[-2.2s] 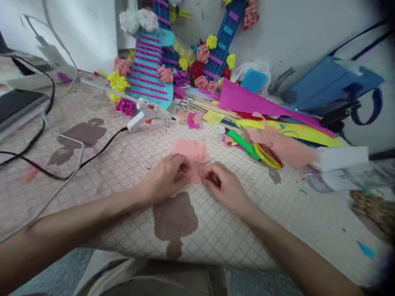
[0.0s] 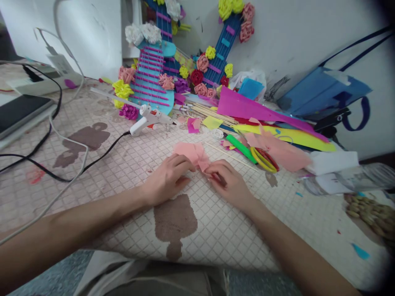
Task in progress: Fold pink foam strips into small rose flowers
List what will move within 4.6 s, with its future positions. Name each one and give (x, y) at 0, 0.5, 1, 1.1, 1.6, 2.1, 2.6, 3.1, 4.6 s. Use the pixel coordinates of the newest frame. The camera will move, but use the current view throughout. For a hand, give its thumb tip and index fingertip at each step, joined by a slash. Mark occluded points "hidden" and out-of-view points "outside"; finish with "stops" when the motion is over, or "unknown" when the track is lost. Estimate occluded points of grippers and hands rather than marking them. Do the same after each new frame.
pink paper square: (201, 167) (200, 179) (197, 183) (198, 183) stops
left hand: (187, 177)/(196, 173) (191, 180)/(190, 185) (190, 182)/(190, 187) (190, 184)/(191, 187) (189, 186)/(187, 186) (192, 184)/(187, 186) (192, 184)/(186, 186) (191, 184)/(186, 185) (187, 181)/(196, 175)
right hand: (212, 178)/(205, 176) (211, 181)/(204, 176) (205, 188)/(202, 189) (205, 188)/(204, 189) (205, 187)/(207, 189) (206, 186)/(207, 188) (205, 184)/(207, 188) (205, 186)/(207, 189) (206, 185)/(201, 177)

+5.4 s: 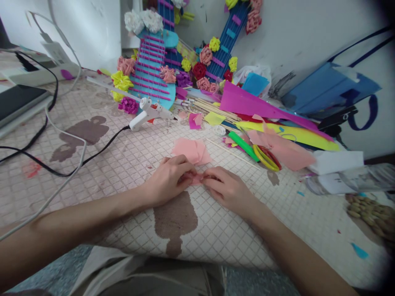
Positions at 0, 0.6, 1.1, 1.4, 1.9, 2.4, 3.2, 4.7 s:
pink paper square: (196, 178) (197, 177) (198, 174) (198, 174) (195, 172) (200, 173) (198, 170) (207, 165)
left hand: (190, 179)/(196, 177) (194, 183)/(193, 180) (190, 173)/(190, 173) (190, 173)/(191, 172) (199, 175)/(196, 169) (197, 173)/(196, 173) (197, 171)/(196, 173) (211, 169)/(203, 170)
right hand: (209, 186)/(201, 187) (208, 180)/(203, 183) (207, 174)/(207, 176) (205, 173)/(205, 175) (207, 173)/(207, 175) (199, 179)/(198, 174) (201, 174)/(199, 171) (215, 169)/(212, 172)

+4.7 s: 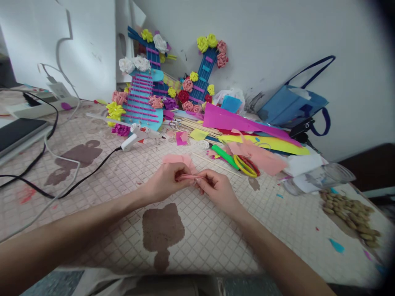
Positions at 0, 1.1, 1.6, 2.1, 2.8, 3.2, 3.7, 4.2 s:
pink paper square: (190, 177) (219, 152) hidden hidden hidden hidden hidden hidden
green utility knife: (225, 157) (225, 157) (228, 155) (229, 150) (222, 157) (218, 151) (219, 158) (219, 158)
left hand: (193, 180)/(187, 182) (218, 149)/(214, 149) unknown
right hand: (196, 180)/(195, 183) (236, 165)/(237, 160) (234, 166)/(235, 160) (232, 160)/(235, 157) (225, 164)/(230, 157) (220, 164)/(218, 163) (211, 162)/(210, 163) (192, 149)/(192, 149)

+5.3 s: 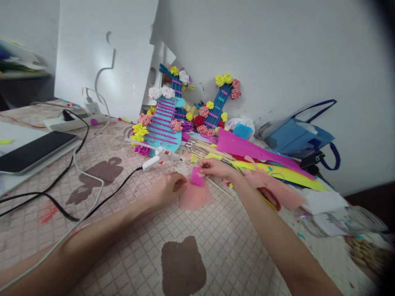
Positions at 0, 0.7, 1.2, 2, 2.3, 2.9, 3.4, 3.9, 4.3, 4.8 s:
pink paper square: (195, 196) (195, 196) (195, 196) (195, 196) (195, 196) (195, 196) (195, 196) (191, 196) (194, 192) (187, 219)
small yellow paper scrap: (213, 156) hidden hidden (210, 158) (212, 158) (210, 160) (205, 159) stops
left hand: (182, 186)/(186, 186) (181, 188)/(186, 187) (181, 189)/(186, 188) (181, 189)/(186, 188) (181, 188)/(186, 189) (181, 189)/(186, 189) (182, 188)/(186, 189) (180, 185)/(185, 183) (190, 192)/(191, 187) (181, 221)/(189, 220)
right hand: (199, 172)/(202, 171) (199, 152)/(194, 152) (185, 152)/(187, 149) (211, 154)/(212, 152) (219, 155)/(219, 156) (211, 155)/(212, 153) (211, 155)/(213, 155) (205, 207)/(199, 200) (204, 203)/(200, 204) (202, 238)/(197, 223)

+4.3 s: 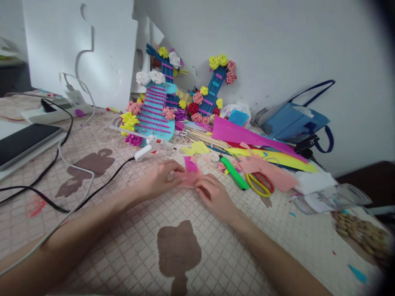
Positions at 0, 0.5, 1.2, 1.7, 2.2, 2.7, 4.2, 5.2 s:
pink paper square: (188, 180) (183, 206) (184, 203) stops
left hand: (184, 180)/(185, 175) (175, 207)/(183, 206) (174, 214)/(178, 217) (178, 211)/(180, 217) (178, 211)/(178, 216) (182, 212)/(183, 215) (186, 212)/(183, 212) (183, 214)/(181, 212)
right hand: (199, 189)/(194, 191) (197, 222)/(191, 209) (196, 216)/(192, 221) (192, 212)/(191, 216) (191, 212)/(190, 215) (191, 214)/(189, 214) (188, 211)/(188, 213) (186, 218)/(186, 214)

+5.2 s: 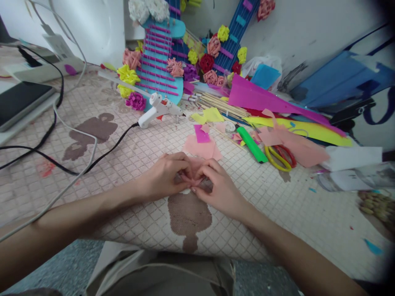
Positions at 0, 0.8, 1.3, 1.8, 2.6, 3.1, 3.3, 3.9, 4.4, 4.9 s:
pink paper square: (195, 172) (193, 171) (198, 173) (195, 171) (212, 165) (210, 163) (205, 169) (195, 178) stops
left hand: (193, 182)/(191, 181) (185, 172)/(186, 174) (191, 183)/(196, 179) (183, 166)/(189, 163) (208, 156)/(211, 151) (201, 169)/(203, 168) (197, 171)/(195, 174) (196, 162)/(199, 159) (186, 185)/(194, 186) (185, 188)/(188, 191)
right hand: (196, 186)/(197, 182) (193, 183)/(197, 181) (198, 182)/(199, 177) (207, 179)/(203, 174) (215, 168)/(217, 152) (222, 167)/(223, 152) (220, 172)/(212, 170) (215, 181)/(208, 180) (211, 186)/(207, 187) (210, 186)/(207, 189)

